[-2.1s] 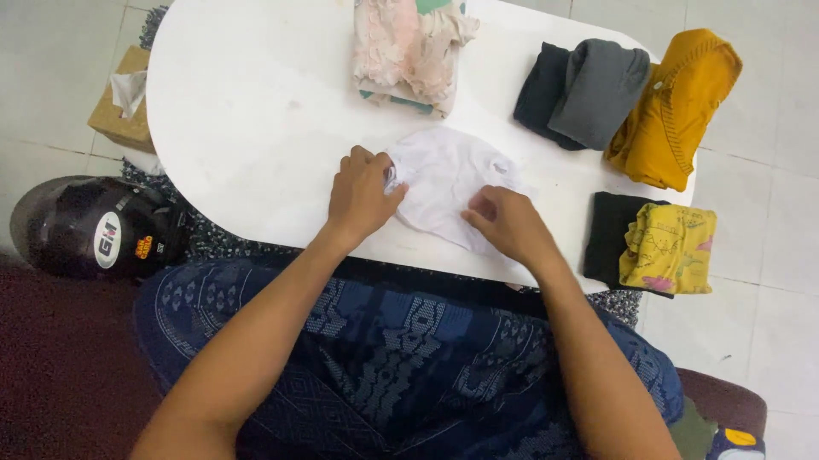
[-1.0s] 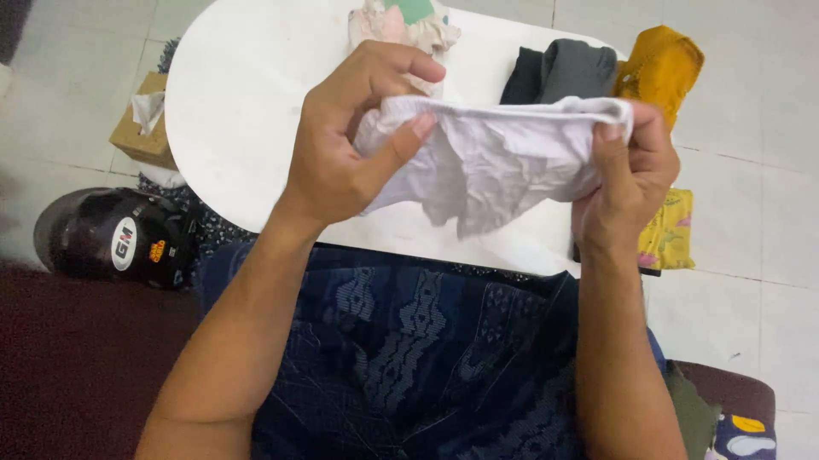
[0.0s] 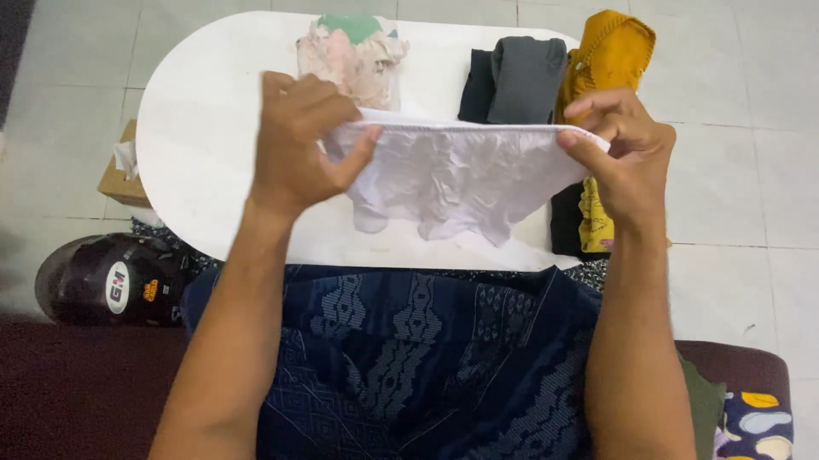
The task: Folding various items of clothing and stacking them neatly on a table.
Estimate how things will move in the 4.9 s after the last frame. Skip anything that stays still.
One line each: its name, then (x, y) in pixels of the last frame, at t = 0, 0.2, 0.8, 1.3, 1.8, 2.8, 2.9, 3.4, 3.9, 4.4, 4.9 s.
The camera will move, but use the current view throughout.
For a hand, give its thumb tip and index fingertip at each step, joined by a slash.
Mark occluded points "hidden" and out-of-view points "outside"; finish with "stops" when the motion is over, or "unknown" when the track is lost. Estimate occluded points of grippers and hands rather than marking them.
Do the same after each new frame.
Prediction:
white shorts: (458, 174) (459, 186) (463, 174) (433, 178) (453, 149) (433, 186) (432, 184) (434, 185) (438, 199) stops
left hand: (377, 129)/(358, 138) (397, 132)/(376, 141) (377, 125)/(350, 125) (390, 106)/(372, 106) (455, 158)/(460, 121) (386, 235)/(393, 221) (386, 219)/(388, 205) (371, 202)/(378, 192) (381, 246)/(381, 240) (381, 229)/(383, 224) (384, 196)/(370, 182)
right hand: (561, 131)/(590, 166) (540, 159)/(565, 188) (541, 135)/(571, 159) (524, 107)/(540, 107) (463, 141)/(476, 106) (522, 186)/(512, 169) (505, 193)/(503, 183) (496, 192)/(508, 200) (513, 226)/(529, 211) (508, 207)/(519, 197) (506, 193)/(532, 176)

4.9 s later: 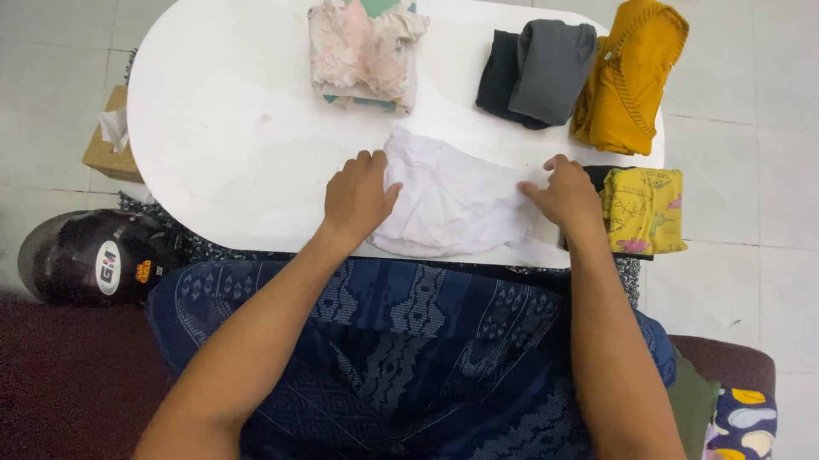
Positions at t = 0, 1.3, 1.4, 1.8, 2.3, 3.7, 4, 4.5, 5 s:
white shorts: (450, 195) (441, 170) (439, 168) (443, 171) (440, 177) (432, 175) stops
left hand: (394, 186)/(380, 171) (427, 224)/(427, 215) (425, 223)/(427, 214) (384, 215)/(391, 204) (366, 181)/(360, 171) (363, 150)/(367, 154) (356, 149)/(360, 153) (356, 140)/(351, 129) (376, 185)/(390, 163)
right hand: (521, 187)/(547, 171) (509, 211)/(505, 188) (512, 202)/(509, 190) (520, 205)/(520, 205) (515, 188)/(520, 175) (490, 169)/(495, 164) (505, 175)/(501, 172) (507, 172)/(516, 175) (503, 193)/(488, 164)

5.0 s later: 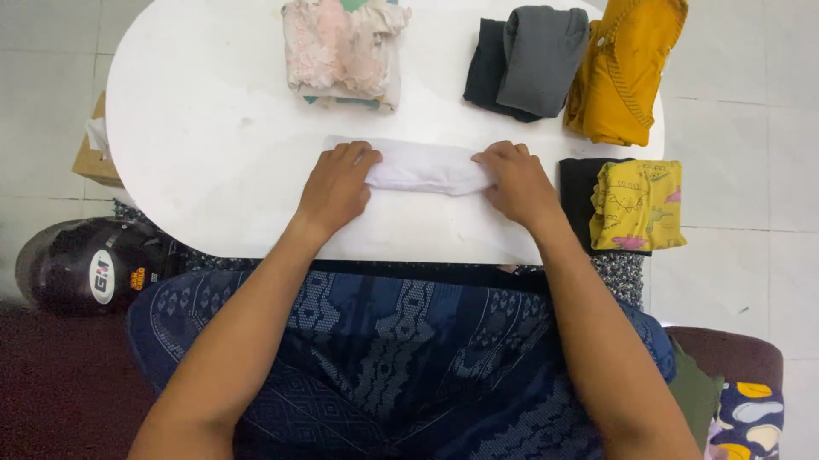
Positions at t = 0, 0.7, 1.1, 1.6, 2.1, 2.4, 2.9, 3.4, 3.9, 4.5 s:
white shorts: (425, 169) (429, 187) (425, 184) (424, 179) (429, 179) (424, 178) (420, 181) (419, 182) (425, 182) (441, 180)
left hand: (363, 186)/(377, 162) (378, 167)/(354, 155) (384, 172)/(371, 153) (366, 170)/(367, 151) (392, 199)/(384, 147) (363, 159)/(367, 144) (349, 165)/(355, 162) (360, 172)/(337, 165) (365, 170)/(357, 163) (395, 167)/(386, 156)
right hand: (494, 190)/(478, 160) (501, 149)/(515, 143) (489, 163)/(492, 156) (494, 171)/(492, 156) (494, 164)/(496, 156) (494, 163)/(498, 155) (493, 177)/(489, 171) (481, 172)/(487, 168) (431, 185)/(427, 156) (437, 168)/(436, 152)

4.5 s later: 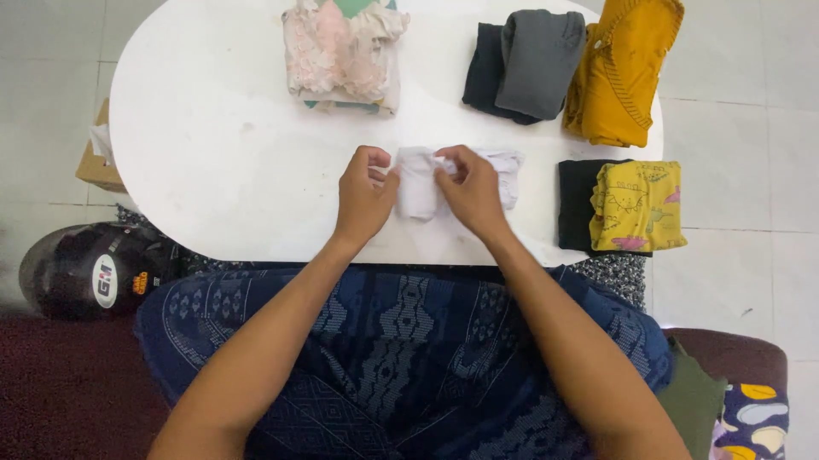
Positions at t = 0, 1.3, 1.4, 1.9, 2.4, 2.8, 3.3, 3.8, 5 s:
white shorts: (442, 183) (454, 193) (454, 191) (412, 195) (410, 186) (414, 185) (414, 201) (406, 205) (423, 187)
left hand: (395, 169)/(387, 159) (421, 194)/(408, 176) (429, 194)/(414, 175) (431, 181)/(400, 166) (428, 166)/(407, 154) (424, 175)/(405, 159) (418, 163)/(407, 156) (399, 149)/(399, 159) (427, 162)/(419, 151)
right hand: (438, 171)/(436, 155) (482, 192)/(488, 191) (483, 186)/(487, 187) (429, 186)/(421, 180) (429, 163)/(421, 162) (441, 166)/(436, 169) (435, 162)/(422, 163) (407, 186)/(411, 178) (452, 143)/(438, 157)

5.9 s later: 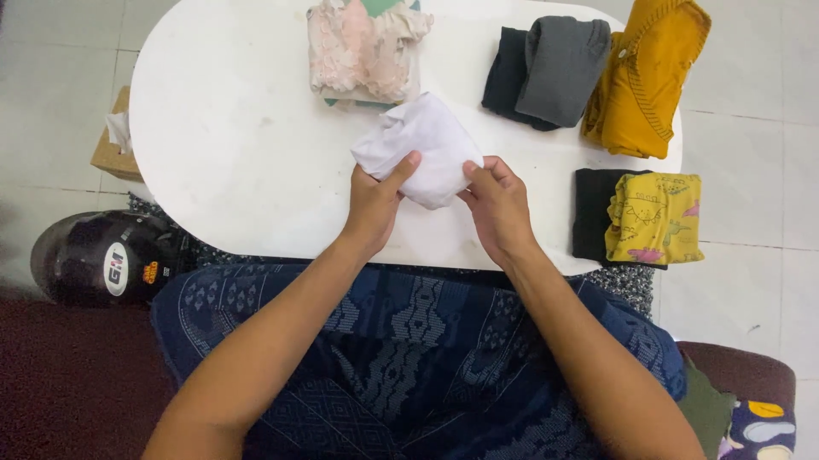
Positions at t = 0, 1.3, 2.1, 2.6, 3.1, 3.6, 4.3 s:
white shorts: (422, 151) (436, 197) (431, 201) (429, 213) (425, 177) (442, 189) (445, 181)
left hand: (428, 148)/(395, 126) (432, 152)/(427, 162) (416, 142)/(421, 167) (410, 152)/(424, 176) (400, 132)/(396, 164) (445, 174)/(428, 153) (450, 178)/(434, 151)
right hand: (466, 162)/(463, 165) (464, 159)/(451, 166) (444, 164)/(449, 151) (447, 166)/(443, 179) (436, 189)/(446, 172) (459, 160)/(456, 157) (470, 150)/(467, 148)

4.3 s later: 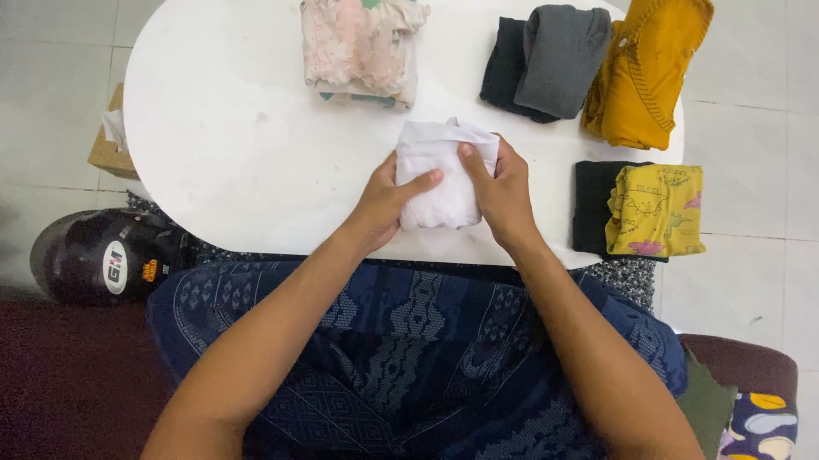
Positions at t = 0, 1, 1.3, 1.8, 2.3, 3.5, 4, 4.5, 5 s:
white shorts: (443, 174) (416, 148) (413, 150) (437, 176) (459, 171) (527, 175) (516, 175) (530, 166) (528, 167)
left hand: (447, 171)/(432, 144) (431, 152)/(393, 123) (447, 160)/(408, 128) (461, 196)/(429, 152) (464, 153)/(446, 143) (494, 168)/(472, 145) (491, 173)/(478, 149) (500, 172)/(498, 140) (475, 160)/(477, 140)
right hand: (467, 142)/(465, 141) (459, 158)/(459, 146) (453, 172)/(457, 153) (447, 158)/(453, 149) (466, 150)/(475, 140) (573, 156)/(575, 146) (537, 171)/(557, 164) (550, 161)/(576, 129) (513, 173)/(521, 159)

